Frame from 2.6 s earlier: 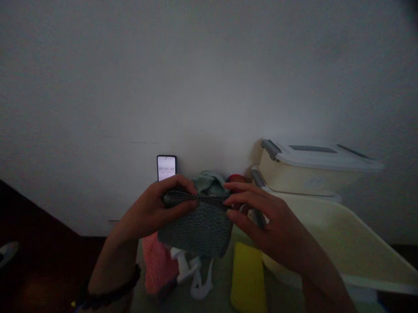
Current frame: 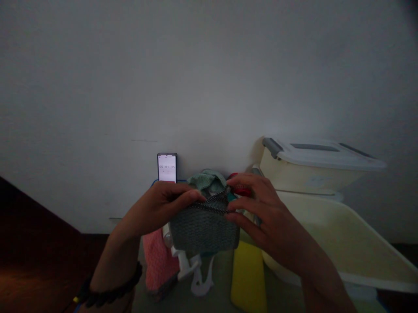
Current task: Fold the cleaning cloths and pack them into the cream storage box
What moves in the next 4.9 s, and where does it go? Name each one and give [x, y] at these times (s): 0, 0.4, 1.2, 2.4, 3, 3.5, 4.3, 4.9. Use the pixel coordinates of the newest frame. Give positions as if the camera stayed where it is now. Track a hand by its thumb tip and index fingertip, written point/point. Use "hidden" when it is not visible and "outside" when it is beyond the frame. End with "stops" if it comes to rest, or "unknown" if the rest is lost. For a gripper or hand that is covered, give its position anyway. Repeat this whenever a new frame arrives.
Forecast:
green textured cleaning cloth with checkered trim: [204, 226] [206, 218] [208, 226] [209, 223] [207, 228] [206, 229] [215, 228] [211, 221]
left hand: [199, 193]/[204, 205] [202, 206]/[205, 206] [209, 215]/[213, 201] [210, 206]/[214, 205] [211, 210]/[216, 213] [214, 209]/[217, 211] [208, 234]/[210, 218] [201, 204]/[214, 201]
right hand: [230, 215]/[227, 216] [230, 211]/[228, 212] [228, 209]/[228, 209] [228, 207]/[228, 206] [225, 210]/[228, 206] [225, 209]/[226, 209] [233, 208]/[231, 209] [234, 219]/[231, 192]

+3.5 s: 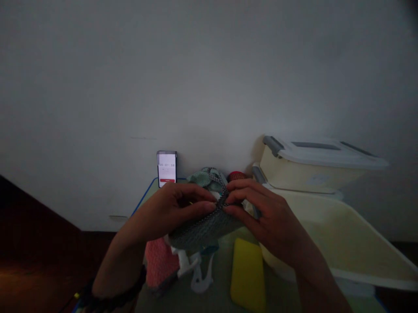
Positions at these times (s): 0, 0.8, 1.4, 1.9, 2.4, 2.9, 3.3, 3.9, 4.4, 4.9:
green textured cleaning cloth with checkered trim: [206, 228] [216, 227] [211, 220] [220, 224] [208, 200] [207, 172] [221, 181] [222, 174] [222, 178] [227, 188]
left hand: [215, 208]/[218, 209] [209, 232]/[210, 216] [202, 202]/[214, 199] [206, 213]/[207, 195] [192, 187]/[190, 180] [194, 178]/[195, 165] [187, 180]/[192, 168] [199, 187]/[198, 167] [198, 190]/[199, 167] [198, 174]/[199, 174]
right hand: [226, 208]/[227, 207] [233, 207]/[232, 207] [234, 217]/[232, 191] [232, 209]/[234, 212] [235, 192]/[241, 166] [239, 187]/[248, 156] [241, 193]/[239, 171] [245, 190]/[238, 168] [243, 194]/[238, 169] [247, 191]/[248, 185]

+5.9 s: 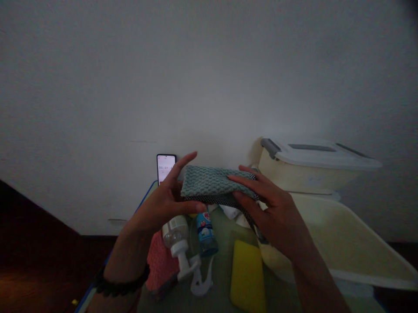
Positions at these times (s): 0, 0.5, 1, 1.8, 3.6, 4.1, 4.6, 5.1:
green textured cleaning cloth with checkered trim: [217, 184] [217, 180] [222, 187] [281, 192] [278, 242] [279, 244] [275, 241] [277, 238]
left hand: [206, 209]/[194, 156] [206, 194]/[199, 162] [207, 193]/[201, 159] [256, 227]/[256, 201] [272, 225]/[271, 211] [269, 225]/[270, 211] [270, 223]/[271, 210] [276, 225]/[273, 208]
right hand: [236, 194]/[228, 179] [234, 205]/[222, 191] [236, 196]/[249, 162] [311, 181]/[305, 164] [279, 238]/[285, 241] [289, 257]/[267, 223] [287, 253]/[270, 227] [286, 240]/[284, 233]

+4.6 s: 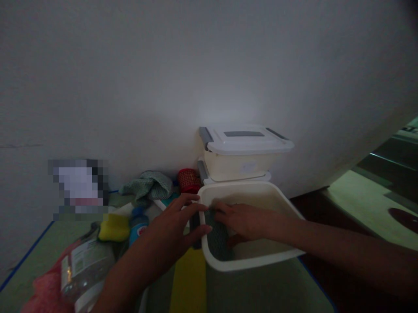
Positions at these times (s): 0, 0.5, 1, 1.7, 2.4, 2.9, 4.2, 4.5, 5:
green textured cleaning cloth with checkered trim: [219, 237] [219, 234] [211, 244] stops
green textured cleaning cloth with checkered trim: [149, 186] [149, 186] [152, 185] [109, 273] [146, 243] [155, 228] [156, 258] [158, 253] [144, 300]
left hand: [205, 226]/[209, 210] [209, 229]/[210, 207] [152, 191]/[160, 181] [111, 215]/[109, 224] [116, 220]/[116, 198] [132, 243]/[139, 238] [66, 249]/[88, 196] [83, 300]/[100, 198] outside/[105, 202]
right hand: [230, 245]/[215, 223] [227, 234]/[227, 226] [207, 212]/[216, 218] [127, 256]/[141, 212] [156, 229]/[164, 214] [160, 231]/[165, 221] [124, 251]/[136, 262] [121, 231]/[124, 234] unknown

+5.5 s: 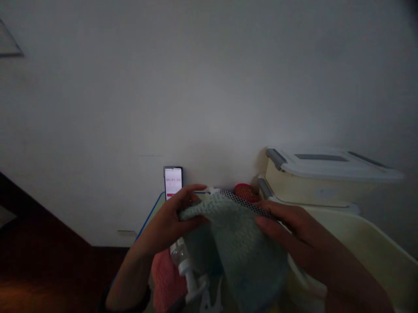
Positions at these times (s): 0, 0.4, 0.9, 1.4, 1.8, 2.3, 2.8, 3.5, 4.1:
green textured cleaning cloth with checkered trim: [240, 245] [224, 224] [243, 234] [243, 226] [229, 226] [230, 229] [220, 254] [224, 266] [235, 252]
left hand: [207, 219]/[207, 190] [206, 232]/[213, 190] [215, 247]/[216, 203] [196, 218]/[193, 219] [186, 186]/[182, 185] [189, 185]/[189, 193] [205, 217]/[182, 224] [223, 229]/[223, 222] [203, 221]/[201, 214]
right hand: [255, 220]/[242, 215] [242, 256]/[234, 221] [255, 204]/[244, 205] [276, 184]/[267, 188] [284, 184]/[270, 176] [270, 188]/[261, 199] [240, 233]/[238, 213] [227, 227]/[223, 232] [254, 208]/[248, 210]

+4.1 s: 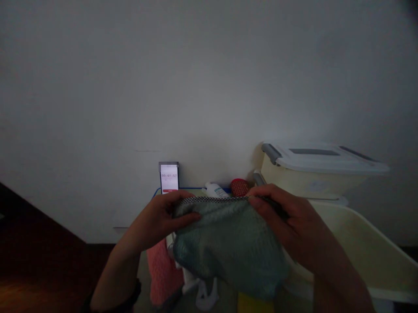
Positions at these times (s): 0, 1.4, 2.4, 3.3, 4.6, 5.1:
green textured cleaning cloth with checkered trim: [230, 243] [206, 245] [198, 251] [194, 244] [200, 240] [213, 244]
left hand: [199, 215]/[197, 208] [179, 199]/[183, 201] [171, 227]/[169, 221] [157, 210]/[167, 211] [182, 225]/[178, 214] [200, 241]/[185, 238]
right hand: [249, 200]/[244, 203] [239, 223]/[219, 231] [232, 239]/[232, 243] [230, 235]/[226, 230] [228, 240]/[224, 224] [212, 286]/[203, 268]

